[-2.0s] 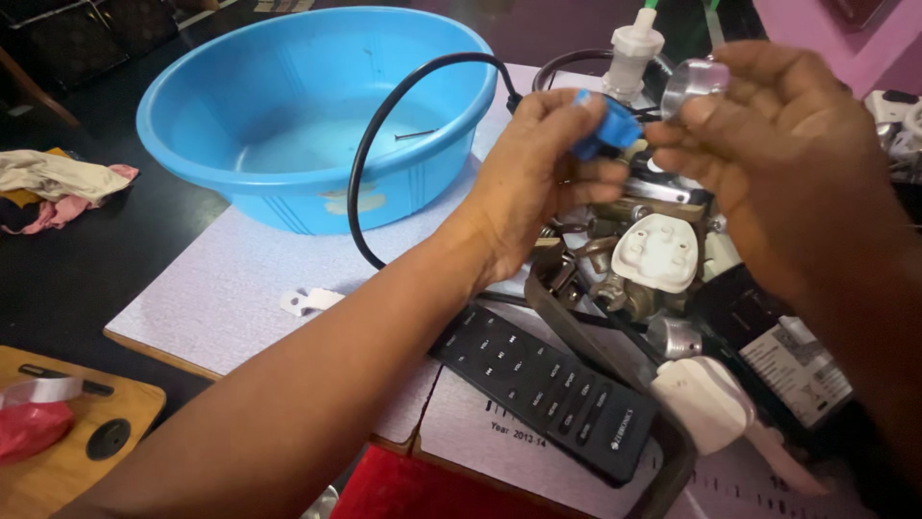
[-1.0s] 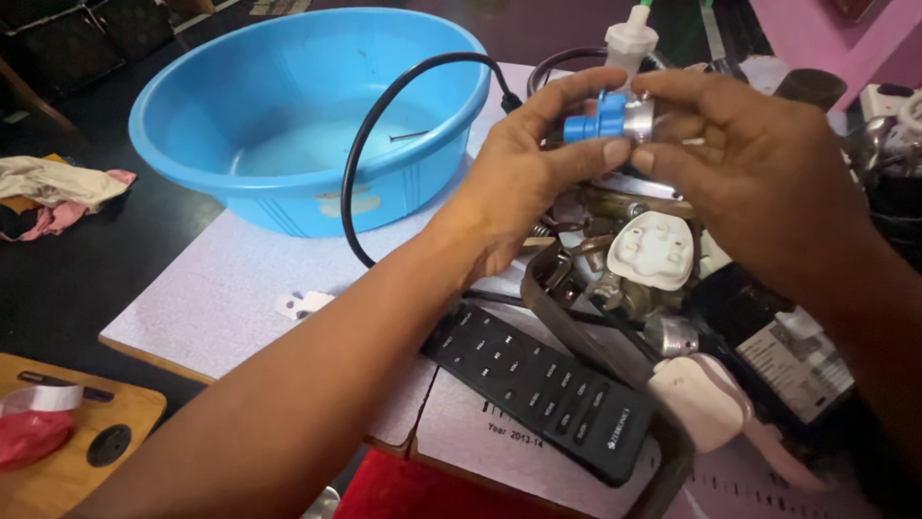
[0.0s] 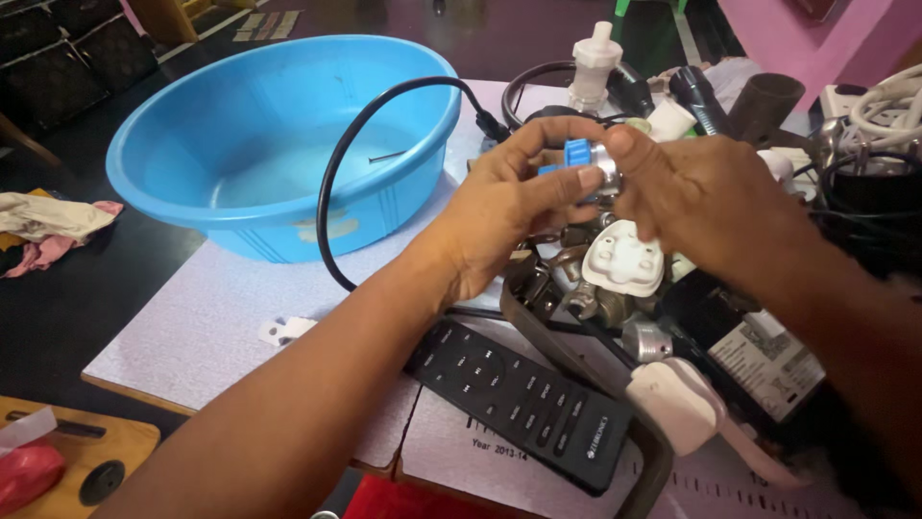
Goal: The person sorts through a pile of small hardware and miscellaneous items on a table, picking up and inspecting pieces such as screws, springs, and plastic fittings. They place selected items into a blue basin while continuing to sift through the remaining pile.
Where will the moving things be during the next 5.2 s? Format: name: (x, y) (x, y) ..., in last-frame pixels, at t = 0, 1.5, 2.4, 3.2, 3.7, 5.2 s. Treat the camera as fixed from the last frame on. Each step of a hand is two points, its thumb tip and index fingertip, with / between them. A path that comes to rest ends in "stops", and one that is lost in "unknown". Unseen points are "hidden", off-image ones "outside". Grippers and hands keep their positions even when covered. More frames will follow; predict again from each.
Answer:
blue plastic hose connector: (575, 156) (566, 173) (576, 164) (568, 173) (583, 187) (570, 174)
silver metal collar ring: (606, 167) (590, 171) (598, 161) (588, 155) (599, 163) (592, 155)
left hand: (592, 177)/(596, 142) (569, 146)/(583, 144) (577, 138)/(591, 132) (563, 133)/(578, 137) (577, 147)/(598, 147) (567, 133)/(591, 134)
right hand: (628, 159)/(640, 203) (603, 196)/(603, 149) (594, 178)/(593, 132) (592, 178)/(595, 126) (596, 170)/(611, 163) (594, 192)/(596, 124)

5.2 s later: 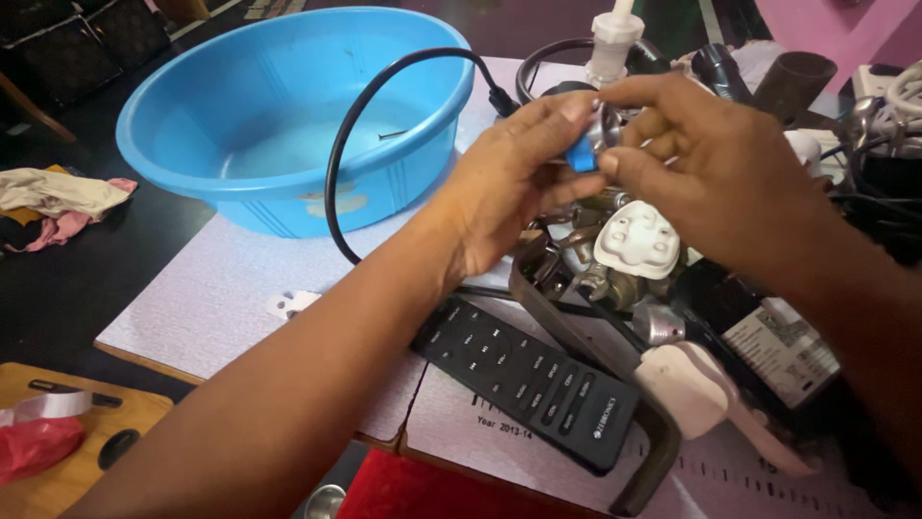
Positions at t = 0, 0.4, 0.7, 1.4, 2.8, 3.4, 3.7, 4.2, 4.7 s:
blue plastic hose connector: (582, 150) (587, 141) (586, 145) (588, 126) hidden (254, 175) stops
silver metal collar ring: (605, 130) (616, 129) (613, 130) (626, 115) hidden (272, 160) hidden hidden hidden
steel clamp with bolt: hidden hidden hidden hidden (512, 172) (539, 173) (594, 130) stops
left hand: (581, 105)/(606, 107) (591, 116)/(611, 103) (587, 113)/(613, 106) (606, 162)/(613, 84) unknown
right hand: (606, 167)/(610, 95) (611, 157)/(615, 104) (609, 164)/(613, 96) (633, 137)/(625, 127) (662, 139)/(655, 128) (643, 155)/(639, 150) (642, 129)/(640, 116) (651, 131)/(645, 139) (637, 137)/(637, 130)

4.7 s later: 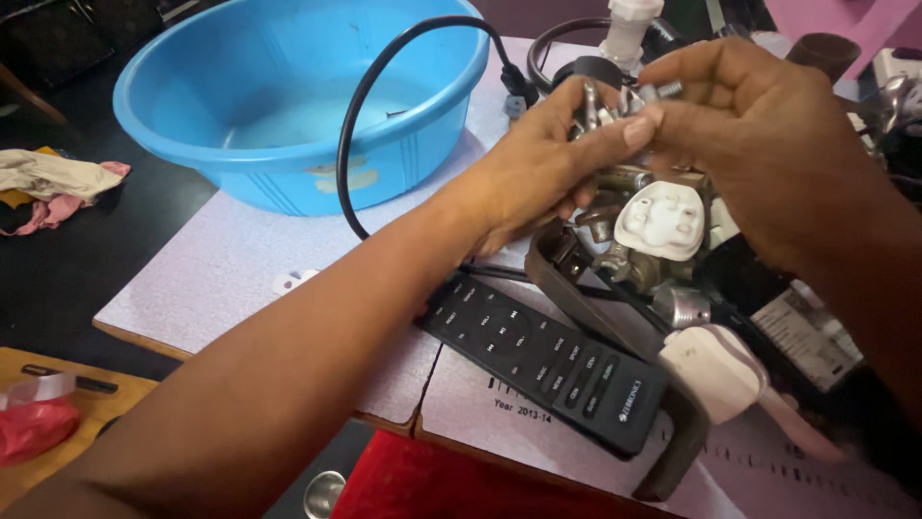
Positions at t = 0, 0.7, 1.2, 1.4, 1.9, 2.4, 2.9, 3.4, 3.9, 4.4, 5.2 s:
steel clamp with bolt: (617, 107) (617, 110) (622, 101) (624, 121) (617, 115) (610, 103) (614, 105) (613, 112) (609, 93) (654, 62) (655, 71)
left hand: (646, 130)/(629, 121) (651, 132)/(631, 116) (643, 131)/(625, 117) (646, 142)/(624, 120) (631, 137)/(632, 90) (634, 117)/(642, 91) (637, 121)/(645, 93) (647, 131)/(652, 100) (629, 112)/(602, 56) (613, 84)/(613, 43) (614, 85)/(615, 61)
right hand: (656, 110)/(655, 104) (674, 91)/(651, 98) (665, 107)/(648, 88) (675, 98)/(672, 120) (682, 89)/(669, 144) (678, 109)/(667, 110) (678, 104)/(668, 111) (665, 112)/(659, 117) (681, 92)/(666, 96) (736, 50)/(711, 66) (734, 49)/(709, 71)

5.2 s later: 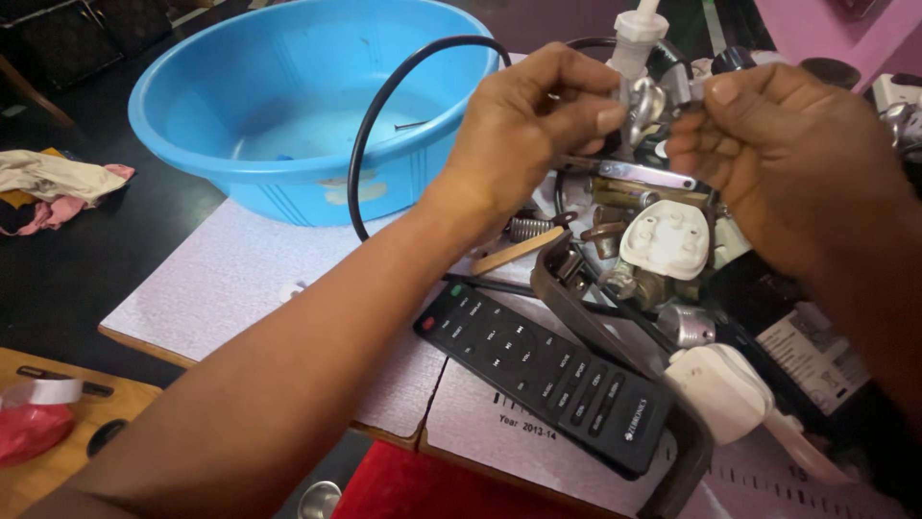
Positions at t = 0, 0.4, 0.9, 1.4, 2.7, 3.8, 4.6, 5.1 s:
steel coil spring: (530, 228) (530, 228) (530, 228) (530, 228) (530, 228) (530, 228) (577, 173) (609, 136)
wooden ice cream stick: (517, 249) (517, 249) (517, 249) (517, 249) (517, 249) (517, 249) (517, 249) (544, 91)
right hand: (730, 80)/(706, 99) (724, 77)/(699, 90) (738, 61)/(713, 62) (715, 87)/(691, 88) (672, 121)/(653, 119) (659, 133)/(640, 134) (654, 144)/(633, 142) (596, 187)/(583, 172)

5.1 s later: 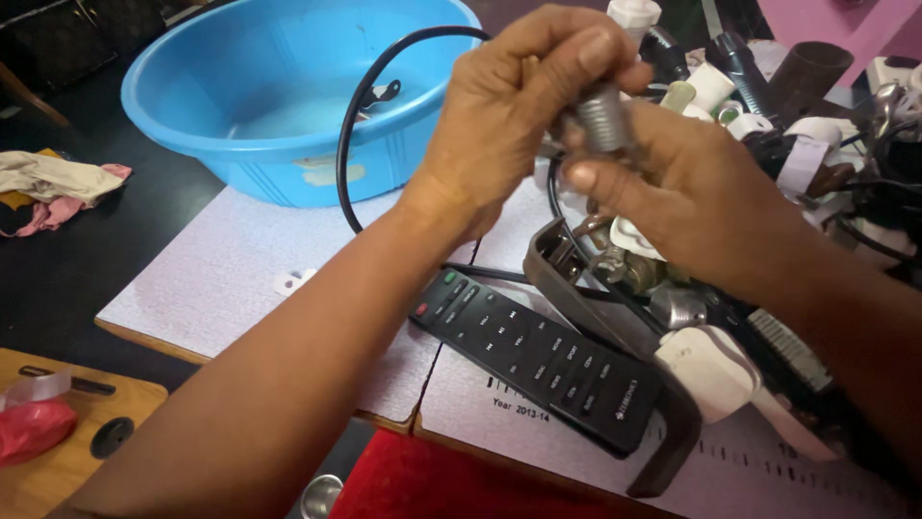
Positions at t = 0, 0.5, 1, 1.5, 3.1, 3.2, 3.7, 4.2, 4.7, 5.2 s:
steel coil spring: (601, 118) (605, 93) hidden hidden (247, 108) stops
left hand: (599, 39)/(622, 49) (569, 70)/(573, 80) outside (469, 6)/outside (590, 200)/(576, 181) (588, 197)/(571, 168) (567, 159)/(570, 148) unknown
right hand: (589, 171)/(577, 157) (649, 112)/(628, 132) (673, 75)/(635, 113) (650, 107)/(627, 119) (630, 135)/(613, 148) (630, 139)/(616, 149) (630, 135)/(617, 144) (636, 134)/(623, 140) (629, 142)/(609, 153) (632, 139)/(614, 148)

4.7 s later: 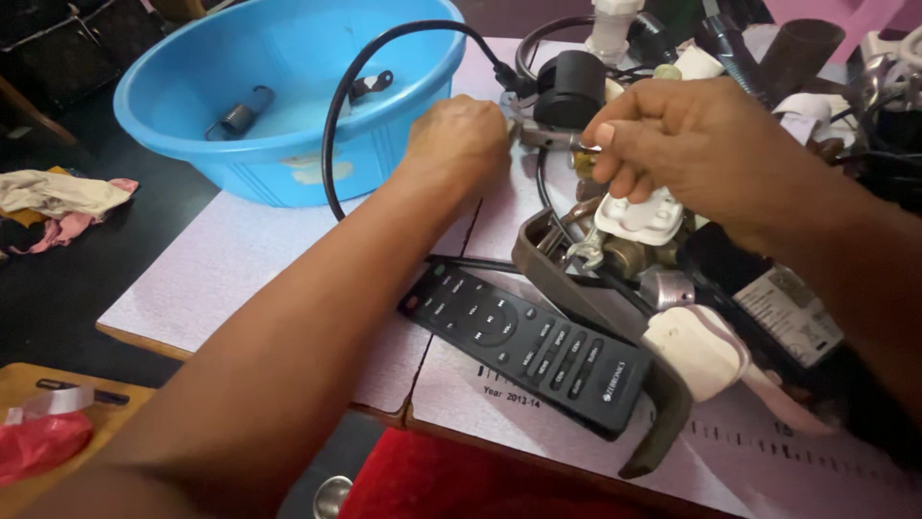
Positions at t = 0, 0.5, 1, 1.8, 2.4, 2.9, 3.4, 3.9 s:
small white plastic fitting: (510, 102) hidden hidden hidden (626, 113) (614, 103) (460, 104) (323, 104)
left hand: (495, 145)/(485, 142) (438, 10)/(439, 15) unknown
right hand: (608, 131)/(591, 144) (611, 127)/(596, 138) (656, 69)/(636, 84) (618, 105)/(605, 114) (629, 86)/(621, 113) (632, 104)/(625, 121) (700, 19)/(678, 43) (701, 33)/(692, 42)

